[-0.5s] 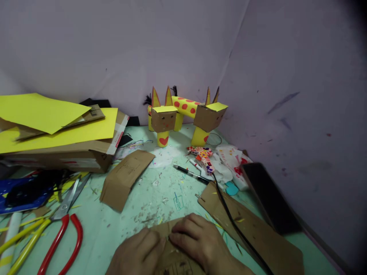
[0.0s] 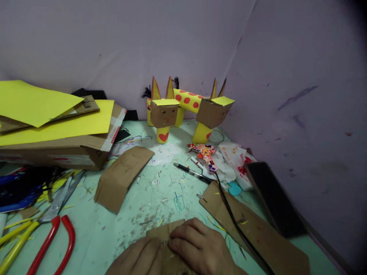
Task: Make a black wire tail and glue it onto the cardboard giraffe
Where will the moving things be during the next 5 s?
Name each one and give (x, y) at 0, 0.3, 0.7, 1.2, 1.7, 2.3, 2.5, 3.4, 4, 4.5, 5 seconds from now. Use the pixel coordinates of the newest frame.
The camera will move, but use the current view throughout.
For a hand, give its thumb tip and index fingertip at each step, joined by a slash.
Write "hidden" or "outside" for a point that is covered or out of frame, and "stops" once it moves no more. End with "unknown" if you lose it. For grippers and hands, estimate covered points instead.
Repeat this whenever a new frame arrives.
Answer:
cardboard strip with printed shipping symbols: (169, 256) (171, 255) (175, 270) (174, 274) (171, 268) (172, 269) outside outside (168, 268) (169, 274) (166, 265)
right hand: (177, 250)/(169, 247) (176, 236)/(170, 244) (173, 230)/(171, 239) (172, 241)/(167, 239) (172, 243)/(171, 240) (180, 241)/(176, 236) (176, 247)/(170, 239) (171, 246)/(167, 242) (170, 234)/(171, 238) (180, 250)/(173, 241) (181, 255)/(175, 251)

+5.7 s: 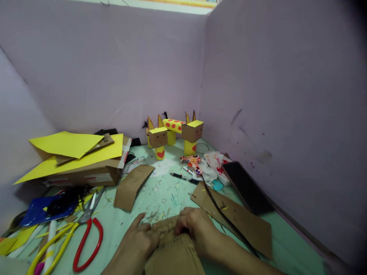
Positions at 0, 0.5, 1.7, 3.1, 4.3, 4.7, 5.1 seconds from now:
cardboard strip with printed shipping symbols: (171, 248) (174, 249) (173, 222) hidden hidden hidden hidden
left hand: (147, 231)/(155, 243) (157, 249)/(165, 243) (161, 232)/(168, 228) unknown
right hand: (181, 244)/(176, 238) (174, 235)/(169, 239) unknown

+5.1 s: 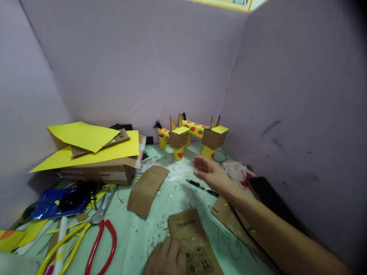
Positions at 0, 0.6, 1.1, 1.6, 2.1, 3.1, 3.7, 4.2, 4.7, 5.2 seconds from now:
cardboard strip with printed shipping symbols: hidden (193, 256) (193, 254) (199, 256) (197, 262) (186, 239) (185, 236) (187, 237) (191, 248) (193, 256)
right hand: (195, 174)/(193, 161) (200, 268)/(191, 252) (199, 256)/(192, 248) (204, 272)/(198, 263) (200, 268)/(200, 271) outside/(198, 260) (198, 270)/outside (205, 268)/(198, 259) outside/(198, 269) (222, 233)/(211, 217)

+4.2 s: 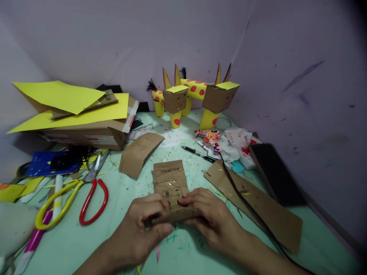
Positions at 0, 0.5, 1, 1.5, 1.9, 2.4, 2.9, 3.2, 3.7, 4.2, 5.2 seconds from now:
cardboard strip with printed shipping symbols: (173, 195) (176, 204) (176, 210) (177, 209) (177, 212) (178, 217) (179, 217) (182, 224) (179, 216) (182, 221) (176, 211)
left hand: (171, 223)/(164, 231) (167, 233)/(180, 221) (145, 190)/(148, 177) (165, 185)/(162, 168) (161, 187)/(160, 184) (161, 188)/(163, 191) (161, 189)/(162, 192) (162, 194)/(166, 196) (156, 191)/(158, 194) (160, 195)/(160, 198) (160, 181)/(156, 180)
right hand: (187, 220)/(181, 212) (189, 230)/(180, 220) (209, 192)/(200, 179) (185, 174)/(183, 147) (183, 184)/(170, 161) (180, 184)/(178, 181) (175, 186)/(174, 181) (178, 192)/(176, 188) (184, 187)/(181, 183) (183, 189)/(178, 186) (184, 181)/(182, 173)

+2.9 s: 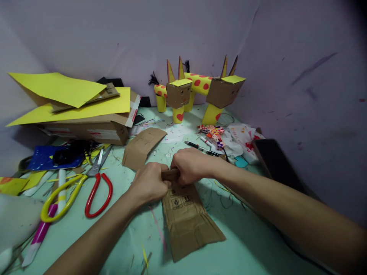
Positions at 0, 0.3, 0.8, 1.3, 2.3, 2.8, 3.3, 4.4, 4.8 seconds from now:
cardboard strip with printed shipping symbols: (183, 210) (187, 216) (184, 210) (187, 215) (181, 205) (181, 203) (181, 195) (180, 192) (180, 189)
left hand: (165, 184)/(166, 186) (166, 188)/(170, 190) (160, 186)/(162, 188) (164, 189)/(165, 192) (165, 175)/(161, 175) (151, 245)/(182, 217) (163, 223)/(184, 210) (166, 207)/(175, 212) (166, 208)/(167, 217)
right hand: (180, 181)/(178, 176) (182, 186)/(180, 183) (188, 182)/(185, 178) (186, 184)/(182, 180) (189, 176)/(186, 168) (207, 225)/(188, 207) (207, 228)/(185, 212) (202, 207)/(197, 210) (199, 205)/(199, 209)

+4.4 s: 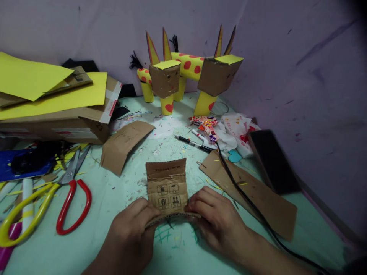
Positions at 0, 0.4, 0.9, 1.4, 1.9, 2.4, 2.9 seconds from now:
cardboard strip with printed shipping symbols: (168, 197) (168, 193) (169, 190) (167, 191) (166, 196) (161, 154) (153, 140)
plain creased cardboard strip with pen marks: (124, 145) (124, 145) (124, 145) (124, 145) (127, 139) (89, 151) hidden
left hand: (152, 215)/(163, 219) (152, 215)/(154, 224) (151, 214)/(149, 224) (150, 221)/(154, 226) (129, 153)/(121, 137) (73, 162)/(82, 155) unknown
right hand: (192, 212)/(187, 215) (189, 209)/(189, 213) (185, 208)/(186, 214) (183, 212)/(184, 215) (207, 224)/(183, 210) (188, 177)/(166, 169) (181, 170)/(167, 136)

